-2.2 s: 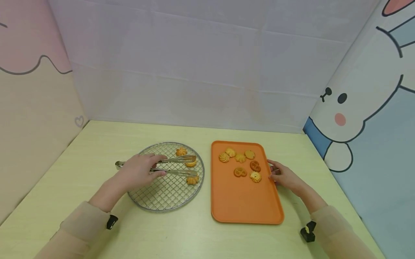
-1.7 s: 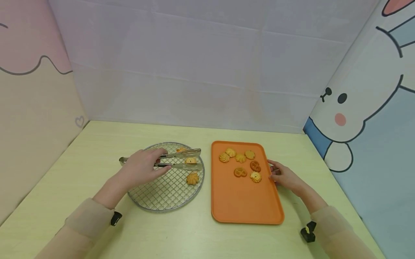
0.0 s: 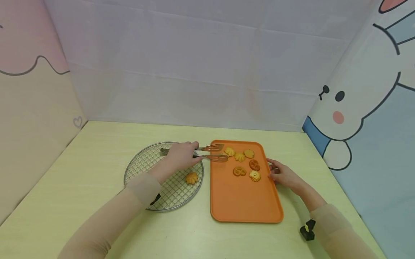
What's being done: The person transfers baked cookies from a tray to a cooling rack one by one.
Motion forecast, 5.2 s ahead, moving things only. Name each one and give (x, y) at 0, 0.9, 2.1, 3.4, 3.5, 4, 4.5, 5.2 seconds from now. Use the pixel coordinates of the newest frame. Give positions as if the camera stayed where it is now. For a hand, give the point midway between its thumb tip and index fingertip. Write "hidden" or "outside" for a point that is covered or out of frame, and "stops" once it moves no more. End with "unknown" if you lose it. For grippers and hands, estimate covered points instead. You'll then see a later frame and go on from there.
metal tongs: (195, 153) (198, 154) (196, 155) (186, 149) (183, 148) (170, 150) (156, 159) (140, 166)
ridged swirl cookie: (223, 156) (223, 157) (222, 156) (217, 146) (215, 146) (205, 145) (192, 152) (176, 155)
left hand: (199, 153) (203, 155) (200, 157) (191, 152) (190, 151) (178, 152) (164, 161) (148, 165)

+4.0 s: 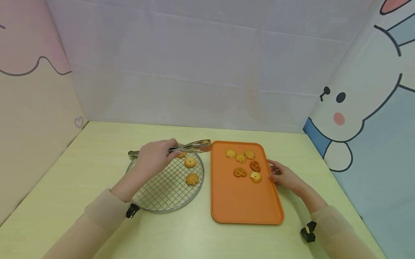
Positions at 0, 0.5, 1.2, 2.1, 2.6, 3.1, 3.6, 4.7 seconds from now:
metal tongs: (171, 150) (156, 159) (140, 165) (137, 159) (136, 158) (135, 156) (137, 153) (163, 153)
ridged swirl cookie: (205, 145) (193, 152) (176, 155) (169, 151) stops
left hand: (178, 152) (164, 161) (148, 165) (143, 158) (142, 157) (139, 155) (143, 152) (171, 152)

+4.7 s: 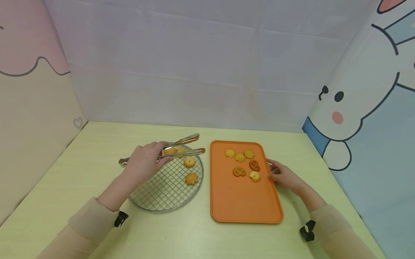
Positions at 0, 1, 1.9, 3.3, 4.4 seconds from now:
metal tongs: (162, 153) (201, 164) (211, 169) (215, 170) (215, 169)
left hand: (170, 152) (208, 165) (216, 171) stops

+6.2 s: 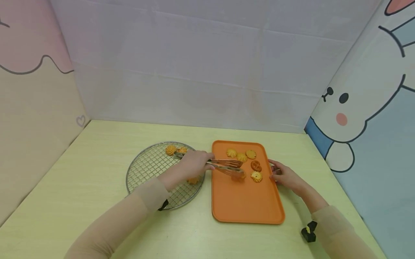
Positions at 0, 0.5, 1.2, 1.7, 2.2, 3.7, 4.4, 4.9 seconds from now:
metal tongs: (210, 163) (199, 158) (181, 152) (166, 156) (150, 161) (143, 166) (151, 155) (167, 149)
pretzel-shaped cookie: (239, 173) (233, 166) (217, 157) (203, 156) (189, 161) (181, 169) stops
left hand: (214, 165) (204, 160) (187, 154) (172, 156) (157, 162) (150, 166) (159, 154) (174, 147)

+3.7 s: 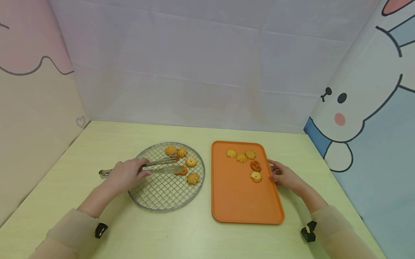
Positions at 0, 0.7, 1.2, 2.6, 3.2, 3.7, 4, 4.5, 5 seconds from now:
metal tongs: (142, 168) (150, 157) (167, 151) (203, 143) (204, 147) stops
left hand: (149, 168) (158, 156) (173, 149) (208, 144) (209, 147) stops

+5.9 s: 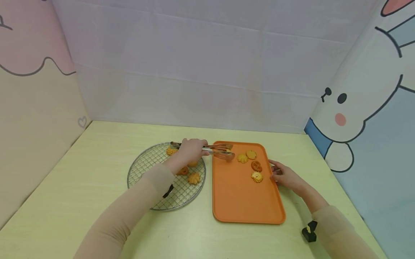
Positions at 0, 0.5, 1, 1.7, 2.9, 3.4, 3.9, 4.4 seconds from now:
metal tongs: (203, 147) (199, 146) (191, 145) (179, 146) (152, 166) (149, 175) (146, 179) (143, 181)
pale yellow flower cookie: (229, 151) (226, 148) (220, 145) (212, 144) (189, 163) (185, 175) (183, 180) (180, 185)
left hand: (208, 150) (204, 147) (197, 145) (186, 147) (160, 166) (155, 176) (153, 181) (150, 182)

